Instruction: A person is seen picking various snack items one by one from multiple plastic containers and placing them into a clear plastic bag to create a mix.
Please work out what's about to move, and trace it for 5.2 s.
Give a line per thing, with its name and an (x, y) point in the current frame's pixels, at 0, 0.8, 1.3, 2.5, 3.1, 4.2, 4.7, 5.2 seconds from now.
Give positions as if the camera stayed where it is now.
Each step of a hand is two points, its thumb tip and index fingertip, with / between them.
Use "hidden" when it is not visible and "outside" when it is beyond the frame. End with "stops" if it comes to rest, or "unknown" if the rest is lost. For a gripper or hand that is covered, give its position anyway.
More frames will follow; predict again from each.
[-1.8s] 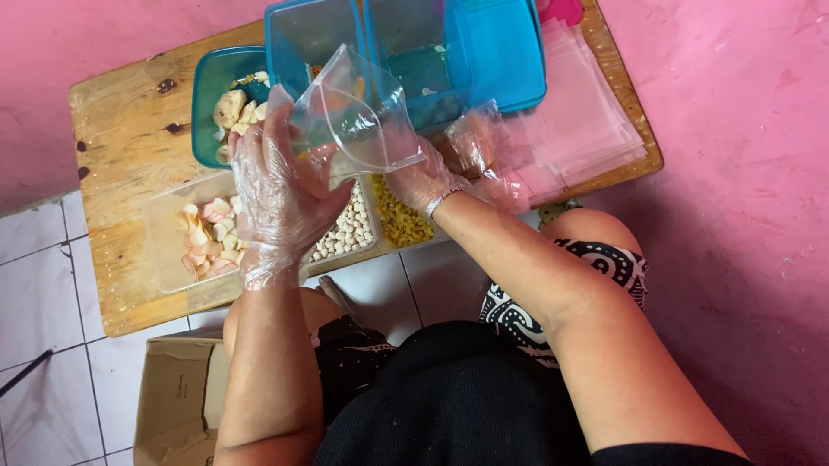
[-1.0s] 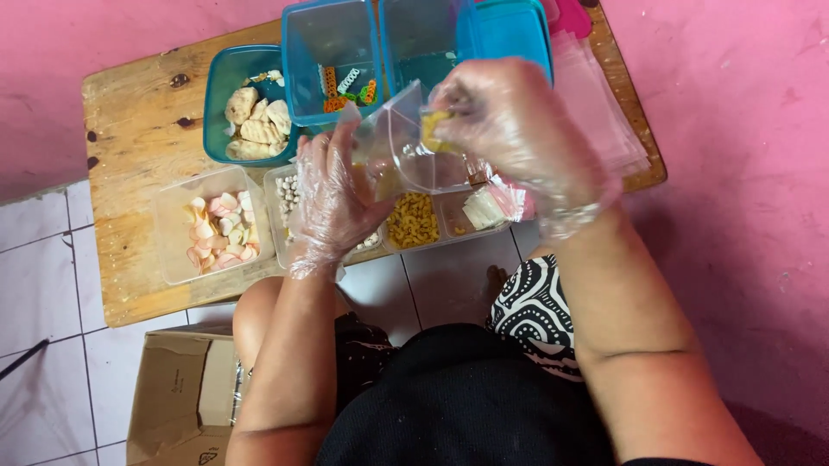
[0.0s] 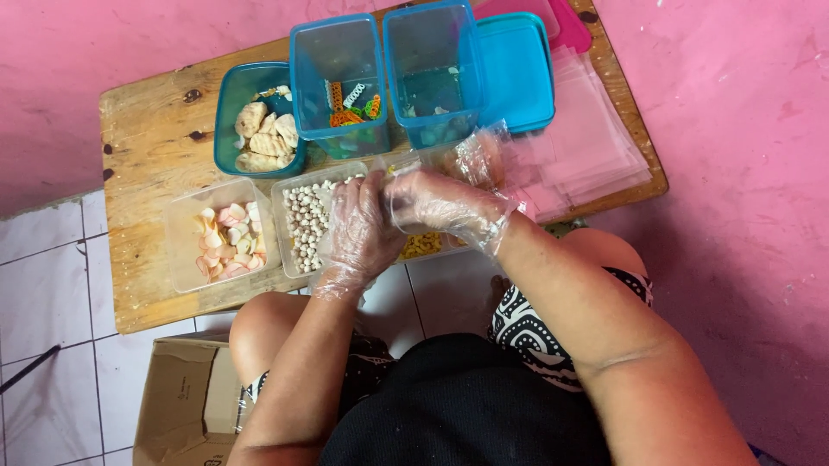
clear plastic bag of mixed snacks: (404, 192) (387, 163) (395, 169) (385, 178) (381, 180) (328, 148) (310, 141) (324, 148)
handful of yellow macaroni: (384, 185) (375, 193) (398, 201) hidden hidden hidden hidden hidden
left hand: (402, 221)/(384, 173) (340, 193)/(327, 184) (352, 202)/(339, 192) (357, 223)/(342, 189) (353, 223)/(338, 189) (291, 204)/(275, 175) (283, 202)/(261, 172) (295, 205)/(278, 178)
right hand: (390, 221)/(371, 200) (420, 157)/(385, 142) (446, 193)/(435, 185) (427, 182)/(405, 158) (427, 204)/(401, 163) (405, 172)/(406, 174) (422, 181)/(433, 154) (392, 171)/(400, 169)

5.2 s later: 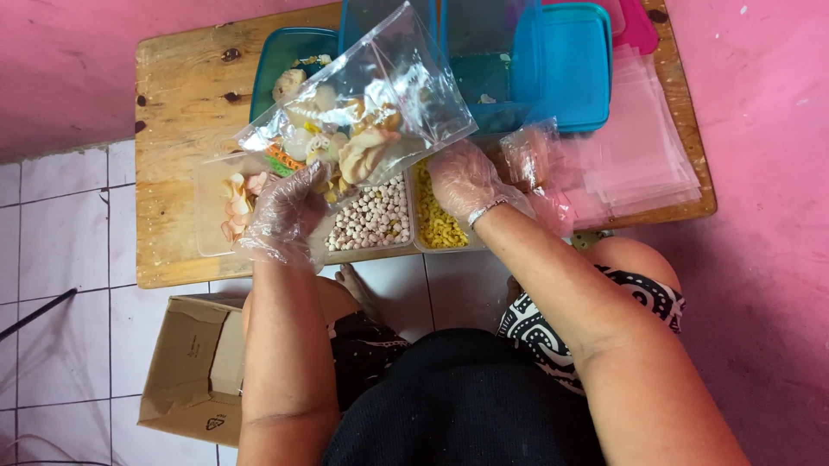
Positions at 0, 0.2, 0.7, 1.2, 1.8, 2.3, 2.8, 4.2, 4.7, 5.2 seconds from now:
clear plastic bag of mixed snacks: (363, 116) (364, 123) (375, 128) (395, 148) (407, 153) (406, 161) (404, 161) (311, 98) (312, 98) (308, 84)
handful of white snack pieces: hidden hidden (519, 102) (484, 119) (425, 145) (411, 154) (400, 152) (280, 92) (279, 89) (276, 80)
left hand: (327, 172)/(312, 143) (323, 176)/(309, 149) (328, 180)/(326, 143) (349, 190)/(348, 153) (377, 199)/(369, 166) (377, 201)/(369, 168) (381, 202)/(368, 164) (284, 154)/(294, 132) (286, 147)/(294, 128) (284, 142)/(291, 132)
right hand: (426, 149)/(433, 149) (424, 176)/(437, 167) (516, 106)/(498, 78) (493, 125)/(487, 103) (454, 154)/(448, 118) (450, 160)/(436, 146) (451, 145)/(435, 144) (474, 164)/(476, 149) (522, 156)/(521, 144) (525, 164)/(527, 153)

